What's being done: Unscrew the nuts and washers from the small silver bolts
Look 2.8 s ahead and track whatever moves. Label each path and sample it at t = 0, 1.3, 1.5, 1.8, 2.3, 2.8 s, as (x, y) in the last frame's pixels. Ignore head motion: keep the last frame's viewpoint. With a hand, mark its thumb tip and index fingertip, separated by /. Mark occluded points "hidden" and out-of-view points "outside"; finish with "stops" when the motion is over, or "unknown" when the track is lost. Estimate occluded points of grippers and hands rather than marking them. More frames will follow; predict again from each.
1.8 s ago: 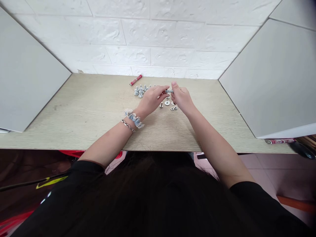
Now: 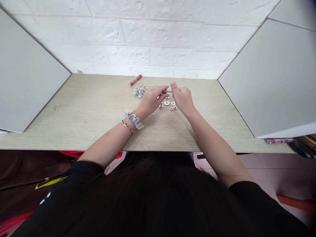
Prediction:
small silver nut: hidden (170, 87) (173, 85) (171, 99) (171, 102) (171, 106)
right hand: (170, 80)/(175, 97) (171, 88)/(167, 86) (174, 88)/(170, 84) (173, 101)/(171, 104) unknown

